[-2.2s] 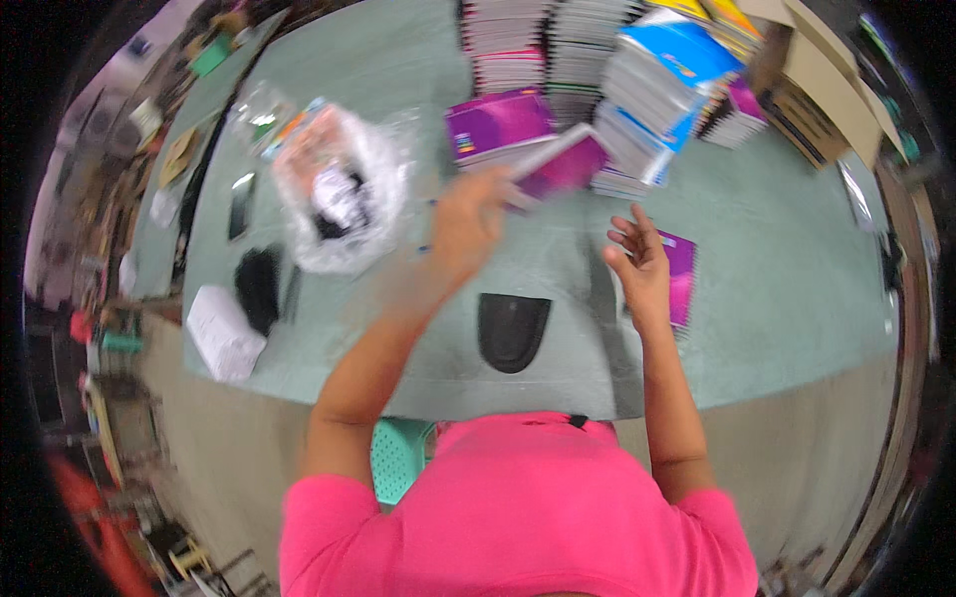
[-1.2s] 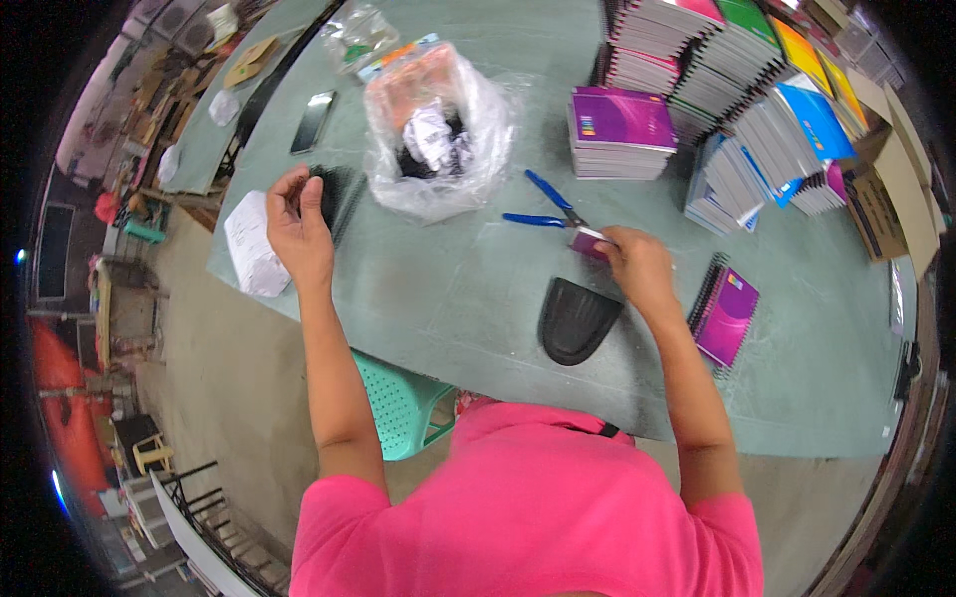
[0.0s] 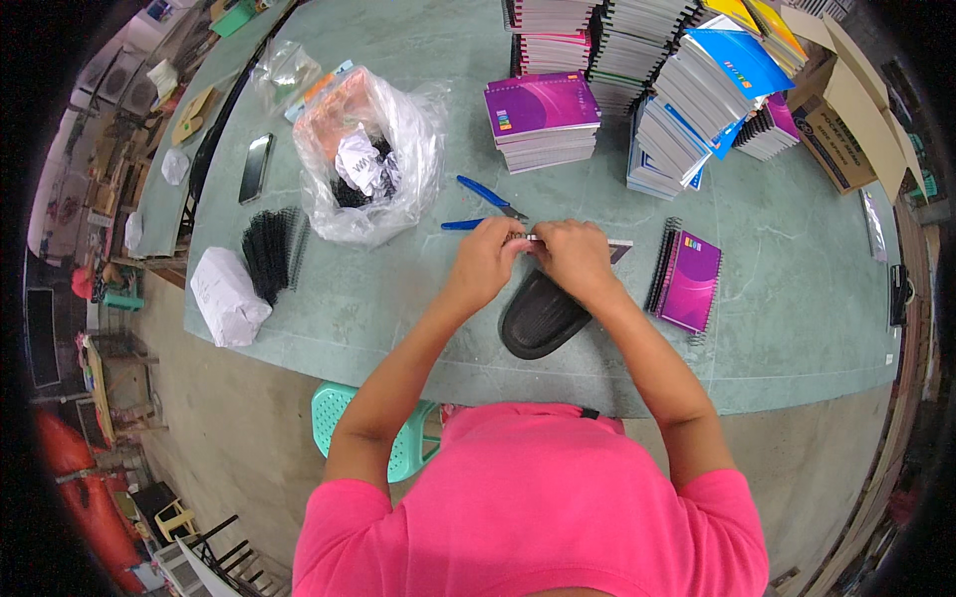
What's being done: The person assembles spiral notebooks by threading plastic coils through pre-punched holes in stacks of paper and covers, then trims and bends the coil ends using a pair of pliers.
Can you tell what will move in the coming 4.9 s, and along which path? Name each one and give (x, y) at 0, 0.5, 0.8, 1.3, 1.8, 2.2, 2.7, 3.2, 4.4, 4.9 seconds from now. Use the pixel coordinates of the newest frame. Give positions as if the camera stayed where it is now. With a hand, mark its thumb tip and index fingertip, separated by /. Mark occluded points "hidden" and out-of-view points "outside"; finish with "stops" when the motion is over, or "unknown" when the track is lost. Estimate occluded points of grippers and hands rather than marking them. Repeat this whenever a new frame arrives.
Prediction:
black rubber pad: (542, 318) (542, 318) (542, 318) (542, 318) (521, 274) (532, 232) (548, 244) (569, 251) (552, 316) (547, 314)
purple notebook: (580, 248) (573, 247) (573, 247) (572, 245) (568, 239) (571, 245) (580, 247) (585, 259) (572, 252) (560, 248)
black spiral coil: (511, 239) (501, 236) (493, 239) (480, 233) (495, 209) (554, 237) (568, 237) (585, 249) (519, 237) (523, 239)
left hand: (520, 231)/(519, 227) (509, 240)/(504, 227) (505, 247)/(500, 228) (510, 247)/(507, 230) (511, 257)/(505, 223) (516, 246)/(527, 218) (531, 245)/(534, 209) (548, 251)/(565, 218) (565, 266)/(563, 248) (546, 303)/(536, 271)
right hand: (531, 247)/(545, 245) (535, 246)/(528, 232) (531, 244)/(531, 228) (527, 243)/(528, 225) (588, 246)/(588, 236) (591, 250)/(591, 239) (587, 256)/(585, 245) (590, 263)/(584, 247) (588, 264)/(581, 251) (583, 262)/(585, 243)

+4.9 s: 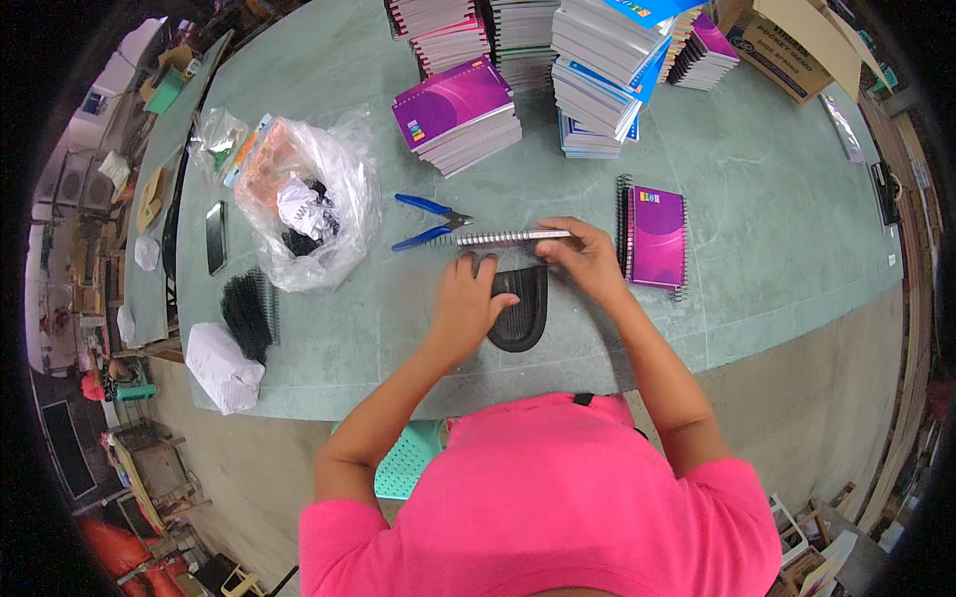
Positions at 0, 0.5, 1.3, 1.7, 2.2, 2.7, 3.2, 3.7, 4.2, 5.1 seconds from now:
black rubber pad: (517, 309) (529, 316) (529, 323) (525, 318) (512, 279) (519, 257) (513, 343) (504, 337) stops
purple notebook: (514, 239) (499, 246) (504, 260) (512, 237) (506, 228) (545, 233) (505, 240) (524, 236) (505, 241) (516, 258)
black spiral coil: (475, 240) (464, 251) (479, 274) (467, 239) (471, 218) (476, 223) (493, 228) (520, 229) (505, 233) (504, 256)
left hand: (515, 297)/(497, 268) (520, 310)/(498, 286) (525, 310)/(520, 285) (506, 248)/(502, 232) (493, 282)/(482, 247) (499, 256)/(519, 223) (531, 309)/(526, 291) (523, 239)/(511, 221) (552, 239)/(546, 220) (551, 262)/(550, 246)
right hand: (540, 247)/(539, 227) (517, 249)/(521, 237) (515, 227)/(523, 225) (536, 241)/(530, 231) (541, 220)/(533, 217) (552, 220)/(532, 225) (539, 231)/(534, 222) (547, 235)/(539, 221) (547, 241)/(538, 235) (550, 258)/(549, 247)

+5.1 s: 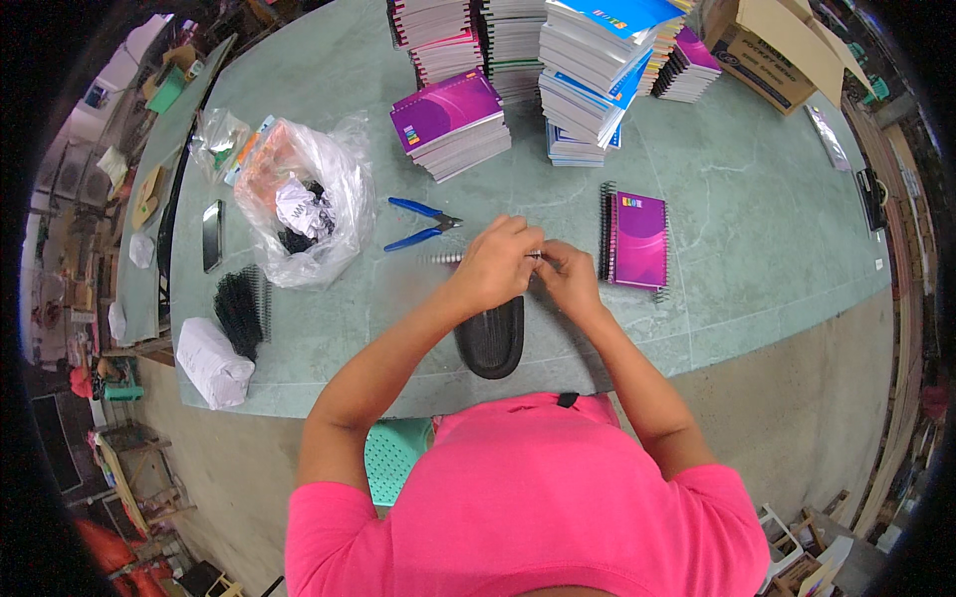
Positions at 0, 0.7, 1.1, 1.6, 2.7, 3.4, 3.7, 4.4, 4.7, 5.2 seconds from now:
purple notebook: (500, 260) (583, 220) (647, 234) (643, 228) (638, 238) stops
purple notebook: (447, 110) (447, 110) (447, 110) (447, 108) (469, 246) (503, 245) stops
black spiral coil: (490, 258) (579, 215) (620, 229) (620, 228) (614, 235) stops
black spiral coil: hidden hidden hidden hidden (249, 325) (439, 260) (440, 258) (444, 259) (420, 266) (417, 251)
left hand: (534, 263)/(533, 247) (542, 239)/(533, 212) (520, 245)/(520, 231) (434, 148)/(424, 128) (255, 320)/(251, 327) (449, 271)/(443, 252) (446, 262)/(440, 258) (450, 262)/(444, 257) (441, 276)/(434, 272) (491, 316)/(481, 296)
right hand: (534, 261)/(533, 250) (617, 243)/(612, 220) (637, 284)/(632, 266) (614, 265)/(622, 260) (471, 249)/(475, 237) (468, 252)/(478, 245) (466, 258)/(469, 251) (471, 262)/(463, 246) (464, 262)/(460, 240) (509, 243)/(506, 230)

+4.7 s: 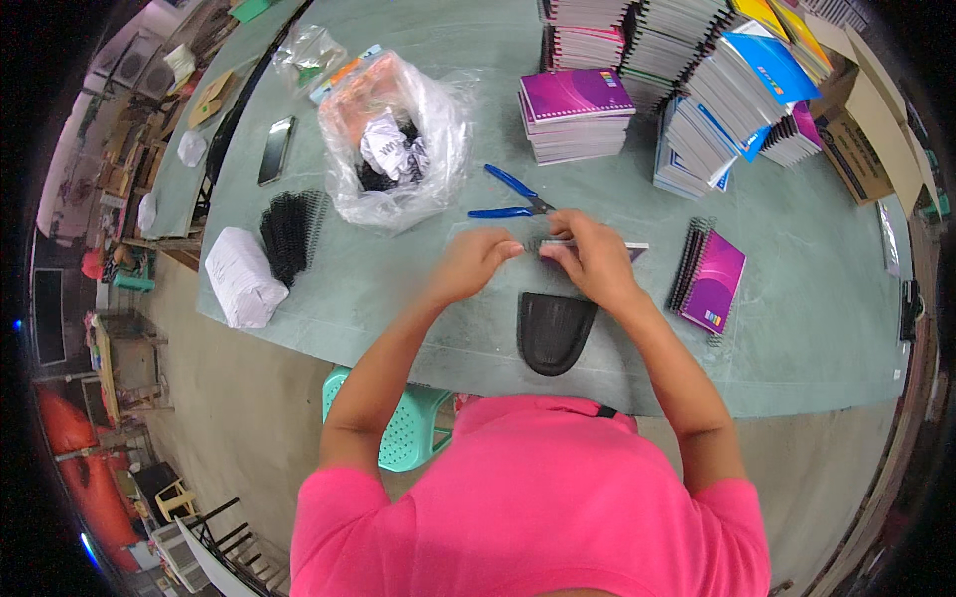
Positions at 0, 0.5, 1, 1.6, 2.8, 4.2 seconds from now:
black rubber pad: (554, 331) (560, 339) (553, 247) (569, 296) (547, 327) (547, 327)
purple notebook: (595, 252) (592, 245) (597, 248) (579, 243) (574, 247) (670, 262)
black spiral coil: (505, 239) (506, 223) (535, 225) (564, 232) (567, 238) (664, 254)
left hand: (524, 256)/(516, 249) (559, 310)/(556, 287) (537, 254)/(556, 222) (565, 273)/(581, 248) (612, 275)/(620, 260) (637, 260)/(648, 224)
right hand: (552, 249)/(556, 227) (599, 245)/(599, 231) (607, 250)/(605, 239) (592, 262)/(588, 248) (601, 268)/(594, 263) (690, 292)/(688, 265)

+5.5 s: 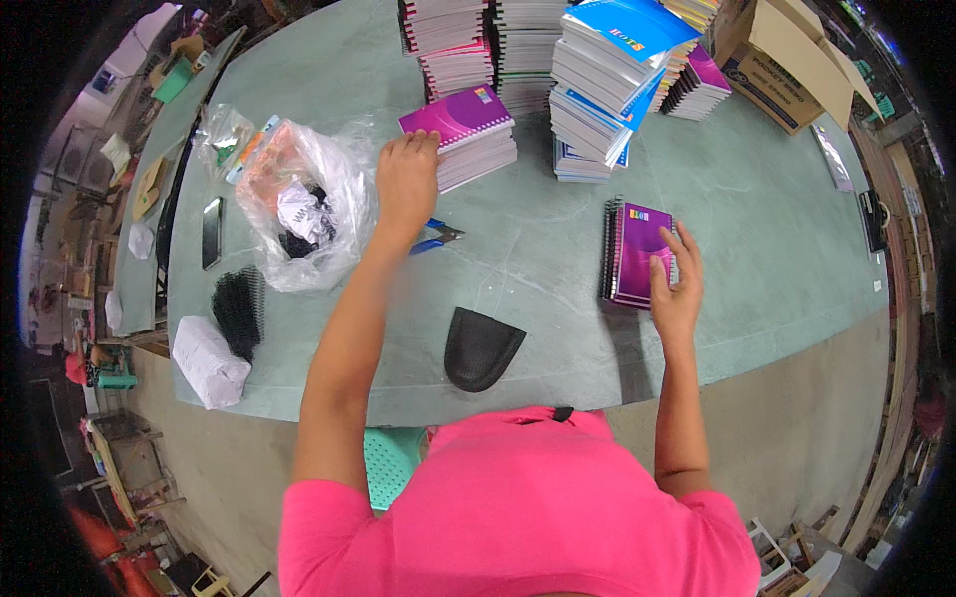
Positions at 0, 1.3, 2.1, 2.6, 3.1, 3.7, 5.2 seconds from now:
black rubber pad: (481, 348) (481, 348) (481, 348) (481, 348) (481, 348) (487, 348) (486, 265)
purple notebook: (456, 118) (466, 265) (494, 267) (488, 272) (475, 274) (469, 268) (523, 261)
black spiral coil: hidden (211, 339) (430, 286) (416, 284) (414, 282) (407, 276) (470, 257)
left hand: (436, 150)/(432, 133) (222, 322)/(220, 325) (449, 284)/(440, 279) (434, 285)/(432, 276) (431, 289)/(424, 283) (479, 337)/(474, 302) (477, 268)/(476, 243)
right hand: (652, 261)/(662, 229) (467, 263)/(469, 252) (469, 270)/(460, 263) (460, 276)/(453, 262) (444, 276)/(444, 258) (475, 260)/(472, 247) (520, 274)/(511, 261)

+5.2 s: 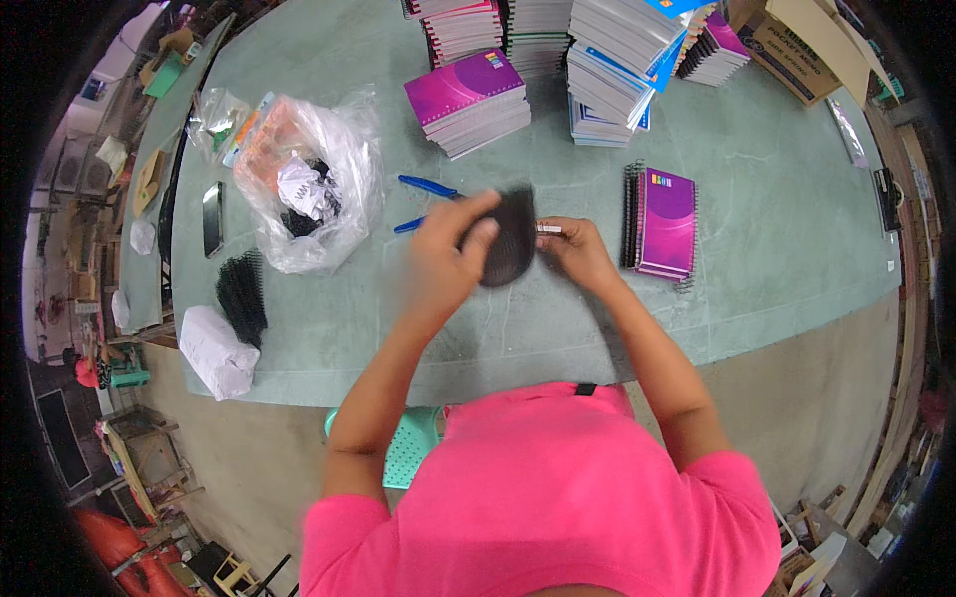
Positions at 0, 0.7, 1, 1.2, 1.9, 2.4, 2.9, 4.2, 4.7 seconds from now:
black rubber pad: (505, 237) (516, 320) stops
purple notebook: (542, 231) (509, 242) (506, 243) (505, 243) (584, 231) (667, 223) stops
purple notebook: (463, 85) (463, 85) (463, 85) (463, 85) (463, 85) (468, 81) (523, 169) (483, 245) (481, 242)
black spiral coil: (485, 228) (494, 239) (488, 232) (486, 235) (579, 224) (639, 218) stops
left hand: (495, 240)/(494, 213) (538, 243)/(542, 219) (553, 248)/(558, 233) (548, 250)/(554, 235) (553, 238)/(555, 210) (476, 128)/(464, 96) (472, 195)/(472, 179) (252, 284)/(244, 291) (245, 283)/(234, 275)
right hand: (538, 245)/(528, 232) (542, 248)/(538, 244) (548, 249)/(542, 242) (548, 249)/(543, 242) (622, 259)/(610, 229) (626, 276)/(651, 239) (539, 227)/(584, 162) (493, 242)/(490, 235) (472, 244)/(468, 230)

